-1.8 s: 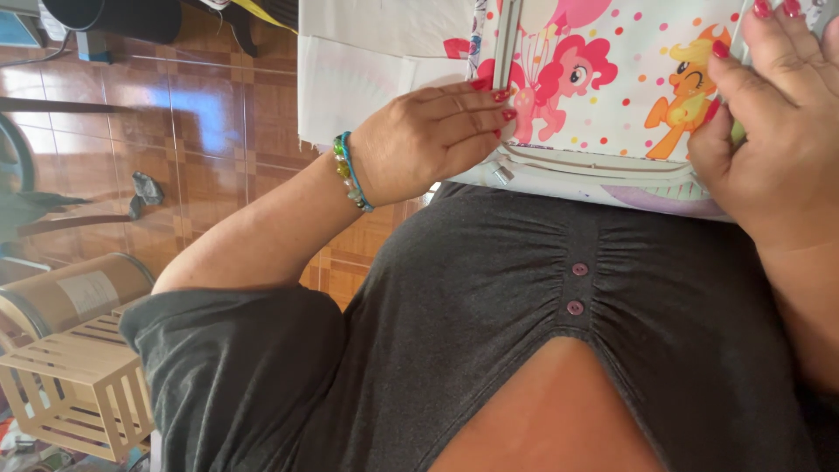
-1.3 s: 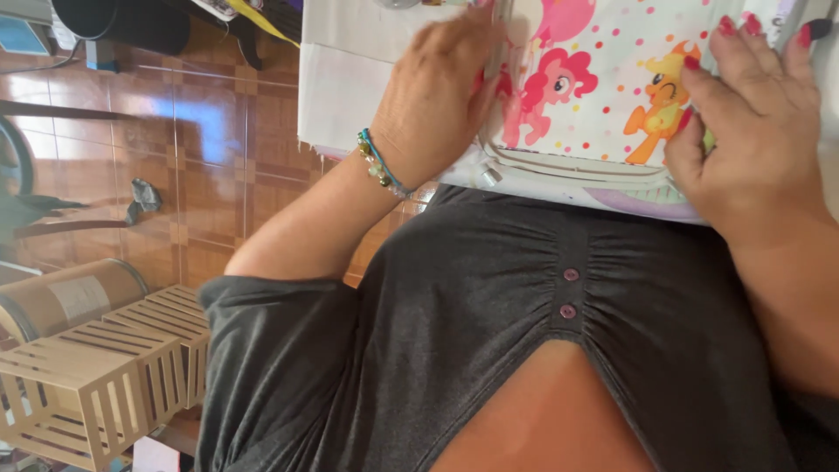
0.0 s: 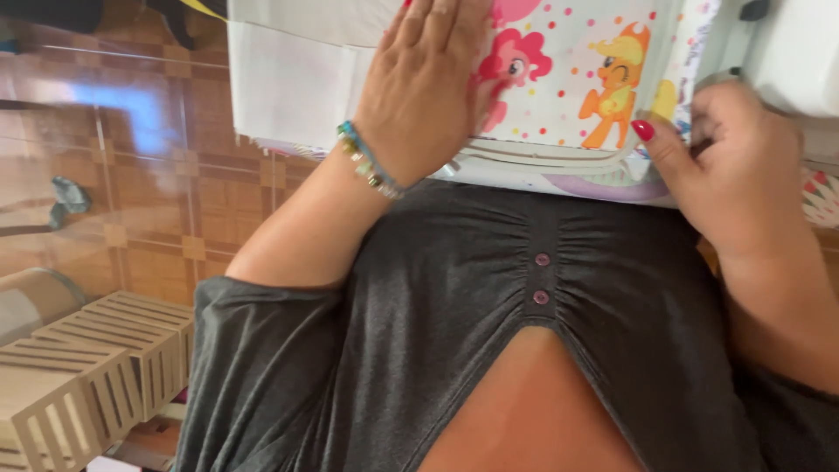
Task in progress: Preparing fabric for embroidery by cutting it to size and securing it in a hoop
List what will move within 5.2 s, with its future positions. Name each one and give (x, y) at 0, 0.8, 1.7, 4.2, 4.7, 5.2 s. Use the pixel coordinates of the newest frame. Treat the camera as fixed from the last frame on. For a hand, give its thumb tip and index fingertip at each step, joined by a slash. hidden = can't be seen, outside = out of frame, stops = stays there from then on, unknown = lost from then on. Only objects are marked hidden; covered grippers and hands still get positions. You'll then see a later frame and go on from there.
pony print fabric: (570, 63) (574, 57) (565, 60) (568, 59) (568, 61) (536, 64)
left hand: (498, 73)/outside (514, 48)/outside (480, 55)/outside (456, 53)/outside stops
right hand: (645, 128)/(693, 115) (598, 104)/(638, 109) (570, 131)/(612, 115) unknown

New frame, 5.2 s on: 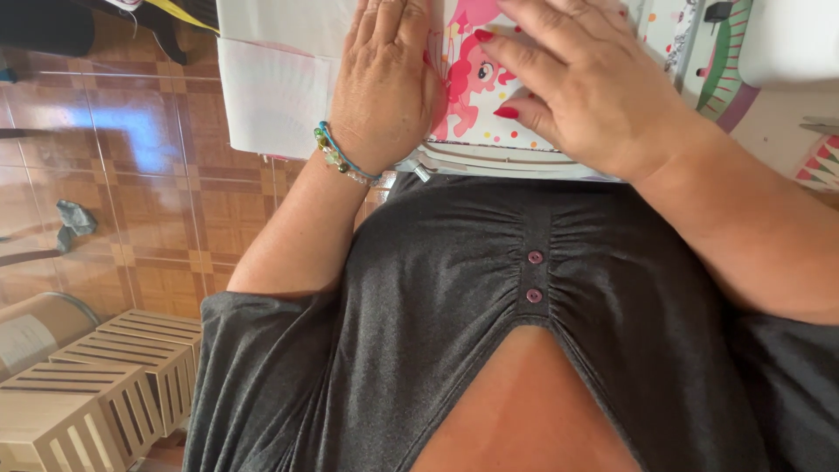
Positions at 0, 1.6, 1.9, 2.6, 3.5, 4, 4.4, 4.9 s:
pony print fabric: (505, 72) (529, 62) (524, 86) hidden (538, 74) (529, 79) (536, 78) (538, 74)
left hand: (421, 67)/outside (490, 68)/outside (494, 79)/(431, 3) unknown

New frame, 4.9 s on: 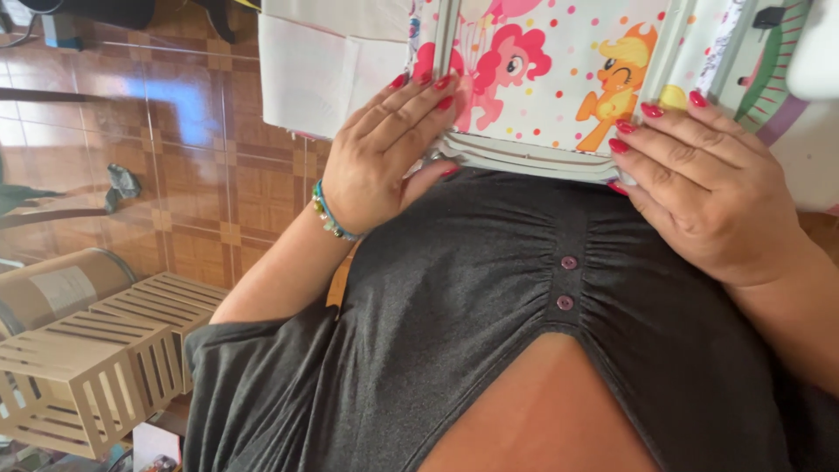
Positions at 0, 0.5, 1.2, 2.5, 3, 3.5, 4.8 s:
gray embroidery hoop: (557, 59) (555, 51) (554, 67) (563, 51) (556, 52) (555, 39) (570, 34)
pony print fabric: (564, 68) (557, 62) (559, 75) (563, 63) (562, 62) (556, 49) (578, 47)
white stabilizer sheet: (321, 79) (321, 79) (321, 79) (321, 79) (284, 79) (376, 109) (413, 125)
left hand: (458, 165)/(455, 107) (460, 173)/(446, 113) (433, 187)/(405, 205) (448, 126)/(471, 173) (451, 49)/(386, 16) (459, 51)/(378, 37) (480, 43)/(443, 52)
right hand: (613, 171)/(615, 158) (616, 177)/(611, 164) (627, 208)/(641, 235) (609, 143)/(593, 202) (664, 120)/(674, 158) (638, 114)/(678, 158) (690, 106)/(672, 110)

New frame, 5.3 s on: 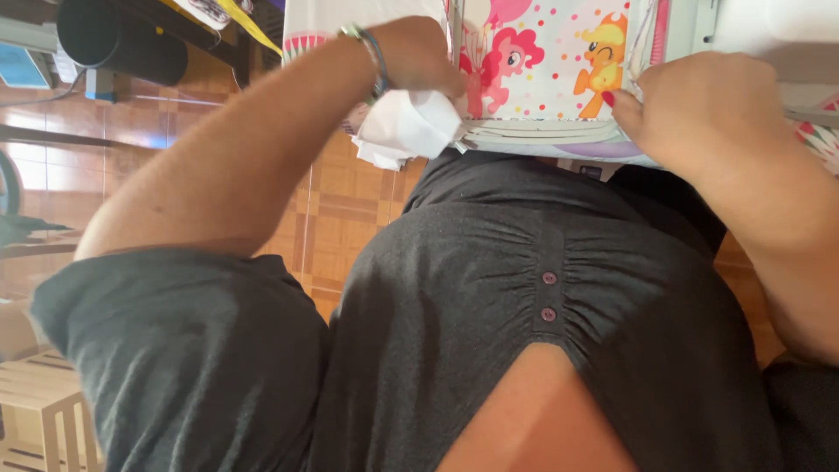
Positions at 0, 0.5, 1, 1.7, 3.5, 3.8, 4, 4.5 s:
gray embroidery hoop: (544, 39) (542, 52) (542, 53) (539, 42) (501, 35) (499, 40) (509, 33) (520, 35)
pony print fabric: (551, 52) (547, 67) (546, 66) (542, 61) (498, 58) (508, 66) (525, 35) (537, 37)
white stabilizer sheet: (406, 128) (392, 142) (412, 143) (360, 136) (330, 132) (327, 130) stops
left hand: (462, 91)/(429, 90) (457, 134)/(420, 103) (468, 117)/(426, 101) (483, 159)/(485, 100) (461, 155)/(427, 101) (451, 151)/(416, 110) (453, 152)/(418, 106) (465, 148)/(402, 89)
right hand: (617, 99)/(660, 106) (625, 97)/(664, 109) (639, 114)/(635, 120) (577, 181)/(608, 92) unknown

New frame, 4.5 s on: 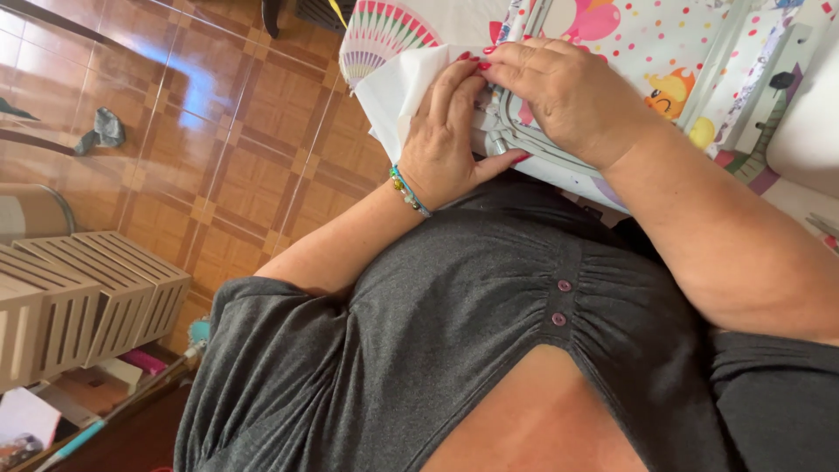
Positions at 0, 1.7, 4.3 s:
gray embroidery hoop: (619, 59) (632, 70) (614, 64)
pony print fabric: (636, 66) (653, 72) (611, 85)
white stabilizer sheet: (391, 94) (397, 88) (415, 105)
left hand: (529, 155)/(483, 79) (532, 158)/(506, 56) unknown
right hand: (519, 97)/(484, 68) (515, 79)/(500, 70) (665, 218)/(658, 191)

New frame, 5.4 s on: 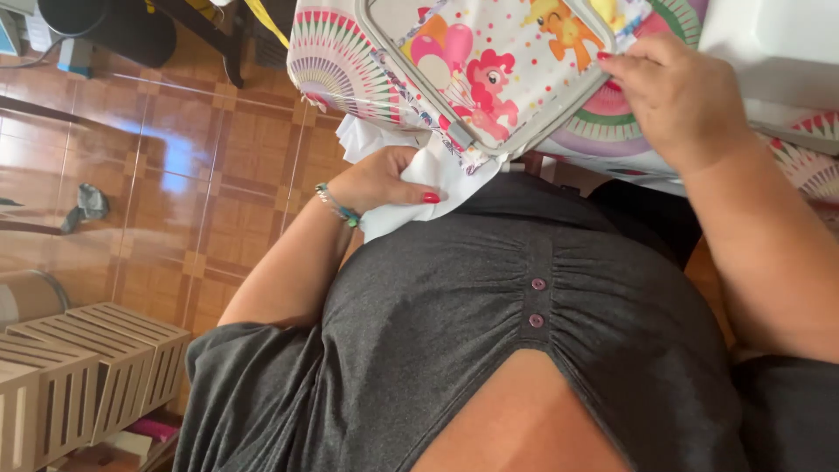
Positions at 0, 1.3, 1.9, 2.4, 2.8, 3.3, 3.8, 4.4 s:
gray embroidery hoop: (492, 46) (477, 13) (477, 16) (476, 5) (477, 1) (475, 7) stops
pony print fabric: (518, 59) (511, 34) (509, 15) (509, 9) (509, 27) stops
white stabilizer sheet: (426, 184) (456, 155) stops
gray hoop clip: hidden (624, 28) (626, 29) (626, 25) (628, 22) outside outside outside
left hand: (436, 198)/(437, 185) (515, 81)/(559, 22) (512, 88)/(522, 81) (508, 96)/(509, 94) (509, 80)/(557, 19) outside outside outside
right hand: (622, 77)/(607, 59) (606, 16)/outside (604, 20)/outside (604, 18)/outside (602, 13)/outside outside outside outside

